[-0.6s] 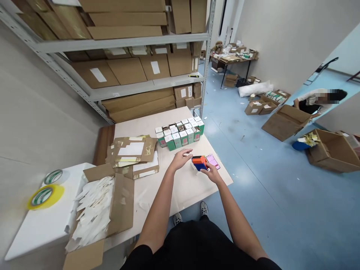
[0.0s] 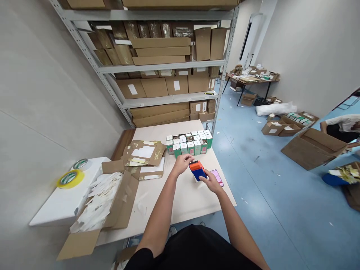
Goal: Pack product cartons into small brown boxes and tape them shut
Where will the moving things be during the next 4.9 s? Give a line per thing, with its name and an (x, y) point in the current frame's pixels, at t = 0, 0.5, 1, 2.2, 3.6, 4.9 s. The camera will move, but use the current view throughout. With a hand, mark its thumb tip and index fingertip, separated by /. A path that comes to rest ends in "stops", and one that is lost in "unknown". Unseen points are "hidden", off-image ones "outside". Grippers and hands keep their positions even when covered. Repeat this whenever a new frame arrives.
orange and blue tape dispenser: (198, 170) (198, 169) (184, 163) (137, 175) (146, 180) (161, 175)
left hand: (194, 158)/(195, 161) (188, 148)/(191, 150) (174, 167)/(176, 157) (105, 196)/(108, 195) (121, 173)/(127, 182) (141, 163)/(144, 165)
right hand: (200, 176)/(198, 174) (200, 175)/(198, 173) (182, 167)/(183, 167) (123, 187)/(129, 183) (137, 191)/(140, 187) (153, 185)/(157, 181)

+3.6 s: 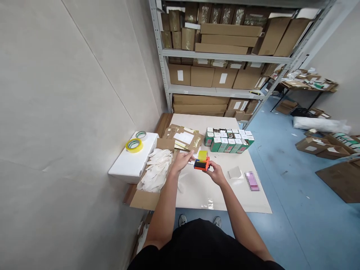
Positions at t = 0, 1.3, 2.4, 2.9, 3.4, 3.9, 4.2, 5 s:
orange and blue tape dispenser: (202, 162) (216, 160) (208, 166) (207, 165) (197, 166) (180, 165) (161, 165) (130, 164)
left hand: (194, 150)/(194, 159) (214, 145)/(212, 147) (205, 143)/(195, 147) (200, 142)/(194, 140) (184, 143)/(180, 141) (165, 151)/(165, 150) (140, 163)/(141, 162) (116, 180)/(113, 175)
right hand: (203, 169)/(203, 166) (216, 168)/(216, 165) (210, 174)/(210, 170) (210, 171)/(207, 167) (199, 172)/(198, 169) (181, 168)/(181, 167) (161, 168)/(163, 166) (131, 166)/(135, 164)

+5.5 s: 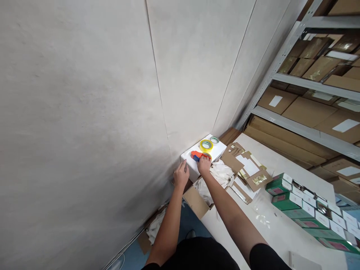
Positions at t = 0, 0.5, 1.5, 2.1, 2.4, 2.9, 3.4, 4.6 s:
green and white product carton: (287, 201) (287, 201) (287, 201) (287, 201) (287, 194) (281, 193) (286, 202) (261, 226)
left hand: (187, 166)/(187, 159) (226, 162)/(224, 155) (326, 233)/(324, 223) (299, 211)/(296, 201) (289, 205)/(289, 194) (281, 197)/(284, 191) (287, 207)/(287, 198) (265, 234)/(266, 224)
right hand: (199, 161)/(201, 158) (230, 171)/(232, 165) (358, 263)/(359, 256) (322, 225)/(325, 218) (300, 210)/(304, 203) (288, 200)/(287, 193) (296, 214)/(294, 204) (265, 243)/(267, 230)

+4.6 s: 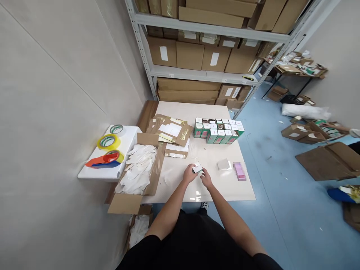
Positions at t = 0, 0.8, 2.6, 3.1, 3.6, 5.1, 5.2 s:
green and white product carton: (197, 169) (195, 168) (196, 169) (195, 169) (194, 171) (203, 178) (203, 178)
cream tumbler with shiny lid: hidden (196, 169) (195, 168) (197, 163) (203, 152) (209, 144) (210, 143)
left hand: (197, 173)/(196, 167) (193, 155)/(192, 159) (195, 176)/(195, 164) (196, 175)/(194, 165) (193, 168)/(193, 157) (216, 139)/(196, 119) (216, 139)/(196, 119)
right hand: (201, 177)/(201, 168) (199, 176)/(200, 168) (194, 173)/(196, 168) (197, 165)/(201, 160) (204, 148)/(210, 143) (208, 157)/(213, 135) (207, 157)/(214, 135)

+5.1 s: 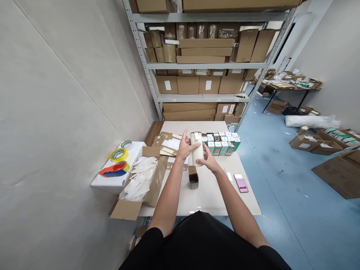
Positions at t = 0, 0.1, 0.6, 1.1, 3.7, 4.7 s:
left hand: (201, 143)/(186, 129) (201, 143)/(187, 129) (201, 143)/(184, 130) (198, 144)/(183, 131) (195, 181)/(196, 174) (192, 182)/(193, 175)

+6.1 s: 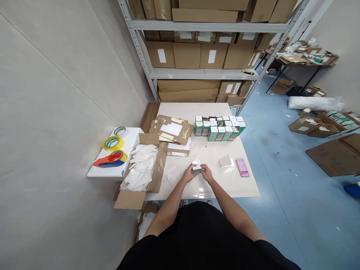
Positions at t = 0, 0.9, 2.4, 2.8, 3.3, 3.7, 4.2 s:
orange and blue tape dispenser: (111, 160) (111, 160) (116, 153) (157, 144) (212, 159) (233, 179) (240, 183)
green and white product carton: (196, 167) (185, 161) stops
left hand: (198, 173)/(197, 166) (184, 163)/(183, 157) (91, 188)/(86, 184) (118, 163)/(115, 158) (182, 149)/(182, 145) (203, 157)/(201, 153) (214, 158)/(211, 153)
right hand: (201, 171)/(200, 166) (192, 163)/(188, 158) (121, 159)/(120, 158) (160, 152)/(159, 150) (212, 166)/(211, 165) (233, 185)/(231, 181) (237, 189)/(237, 185)

